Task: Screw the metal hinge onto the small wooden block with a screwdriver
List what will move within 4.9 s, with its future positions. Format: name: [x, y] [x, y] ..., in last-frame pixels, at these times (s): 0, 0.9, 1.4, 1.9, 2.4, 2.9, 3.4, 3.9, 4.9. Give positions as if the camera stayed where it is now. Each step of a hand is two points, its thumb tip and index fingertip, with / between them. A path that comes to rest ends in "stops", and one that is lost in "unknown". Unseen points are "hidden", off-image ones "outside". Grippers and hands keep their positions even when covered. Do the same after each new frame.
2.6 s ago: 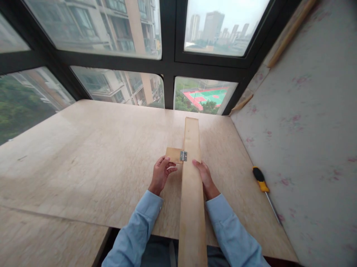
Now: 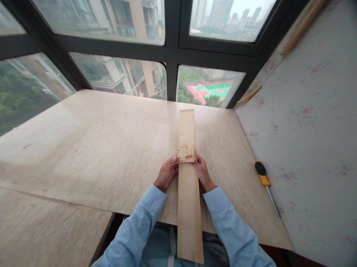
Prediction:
small wooden block: [187, 154] [175, 151] [169, 151] stops

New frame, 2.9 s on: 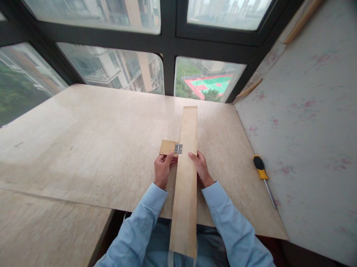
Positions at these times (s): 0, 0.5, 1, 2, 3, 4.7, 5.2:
long wooden plank: [186, 171] [187, 170] [187, 170] [186, 170] [187, 177] [183, 180] [181, 181]
right hand: [189, 153]/[188, 152] [189, 154]/[188, 152] [189, 153]/[189, 153] [189, 153]/[189, 153] [187, 154]/[185, 154] [188, 158]/[187, 159] [174, 154]/[173, 156]

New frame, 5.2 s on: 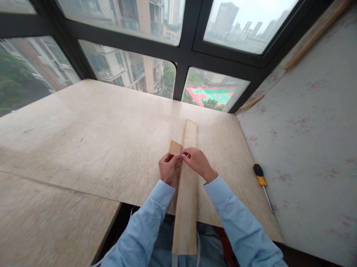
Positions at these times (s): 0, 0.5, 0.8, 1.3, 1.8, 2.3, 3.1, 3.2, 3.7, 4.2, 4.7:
yellow and black screwdriver: [262, 180] [262, 180] [262, 180] [262, 180] [262, 180] [262, 180] [258, 177] [254, 175] [240, 157] [209, 147] [202, 145]
right hand: [183, 155]/[181, 156] [181, 154]/[182, 157] [182, 154]/[182, 156] [181, 156]/[184, 156] [185, 155]/[185, 157] [228, 166]/[228, 159] [255, 182]/[252, 181] [251, 180]/[250, 181] [234, 161]/[230, 153] [208, 151]/[207, 144] [199, 149]/[199, 142]

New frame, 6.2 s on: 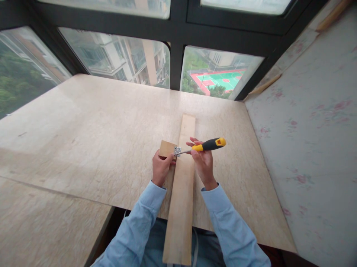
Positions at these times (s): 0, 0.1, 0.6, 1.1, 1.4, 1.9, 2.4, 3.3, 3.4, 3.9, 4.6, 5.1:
yellow and black screwdriver: [199, 148] [199, 149] [200, 148] [203, 147] [202, 146] [203, 148] [203, 149] [204, 149] [205, 150] [204, 149] [204, 149] [197, 138]
right hand: [192, 151]/[195, 144] [191, 150]/[194, 144] [193, 150]/[199, 135] [196, 147]/[199, 140] [199, 148]/[207, 136] [201, 149]/[210, 136] [201, 149]/[212, 135] [199, 147]/[207, 141] [201, 150]/[208, 139] [202, 148]/[205, 147] [204, 147]/[207, 145] [199, 147]/[200, 144]

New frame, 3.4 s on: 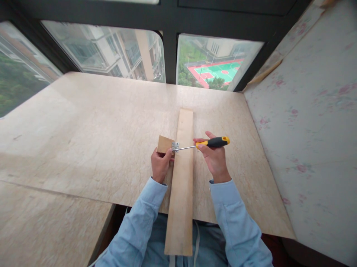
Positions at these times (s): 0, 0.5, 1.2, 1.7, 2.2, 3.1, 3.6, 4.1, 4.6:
yellow and black screwdriver: [203, 144] [202, 143] [202, 143] [194, 132] [191, 119] [180, 146] stops
right hand: [198, 144]/[206, 133] [199, 142]/[203, 141] [201, 141]/[205, 139] [197, 141]/[198, 138] [195, 124]/[192, 116] [171, 148]/[179, 153] [173, 149]/[176, 154] [173, 149]/[177, 152] [174, 149]/[175, 150]

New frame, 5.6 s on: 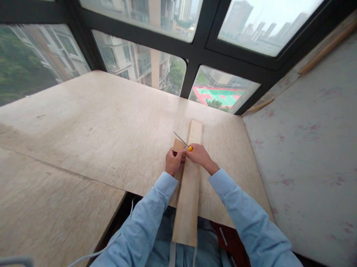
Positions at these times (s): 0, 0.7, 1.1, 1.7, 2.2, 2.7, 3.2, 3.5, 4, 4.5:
yellow and black screwdriver: [190, 148] [190, 149] [190, 149] [198, 146] [200, 142] [160, 130] [153, 130] [166, 124] [192, 139] [190, 142]
small metal screw: hidden hidden hidden [190, 148] [191, 144] [168, 139] [148, 135] stops
right hand: [184, 151]/[188, 154] [187, 153]/[186, 152] [186, 150]/[188, 154] [193, 149]/[193, 150] [192, 145]/[194, 144] [159, 135]/[158, 135] [152, 136]/[152, 134] [165, 130]/[165, 130] [187, 143]/[189, 145] [186, 147]/[188, 149]

